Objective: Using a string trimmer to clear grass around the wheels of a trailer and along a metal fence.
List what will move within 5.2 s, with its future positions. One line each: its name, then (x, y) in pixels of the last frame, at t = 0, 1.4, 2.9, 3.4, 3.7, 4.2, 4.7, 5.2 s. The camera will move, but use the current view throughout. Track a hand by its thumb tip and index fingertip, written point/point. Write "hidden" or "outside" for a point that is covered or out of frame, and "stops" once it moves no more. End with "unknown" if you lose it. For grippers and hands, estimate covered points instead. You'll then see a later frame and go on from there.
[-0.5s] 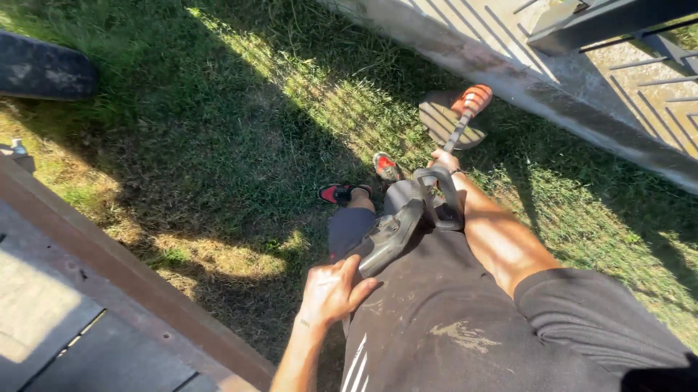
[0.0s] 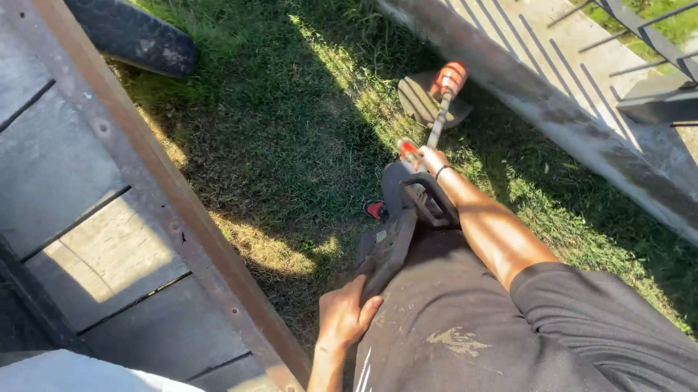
orange and black string trimmer: (420, 180) (381, 118) (320, 24) outside outside (278, 62) (267, 77) (265, 16)
left hand: (381, 298)/(366, 282) (355, 214)/(336, 211) (335, 115)/(324, 126) outside/(287, 22) (328, 33)/(314, 56) (360, 80)/(357, 100) (356, 81)/(358, 98) outside/(375, 4)
right hand: (418, 153)/(418, 158) (379, 97)/(380, 104) (317, 26)/(321, 31) outside outside (271, 75)/(280, 75) (270, 92)/(279, 93) (272, 40)/(278, 33)

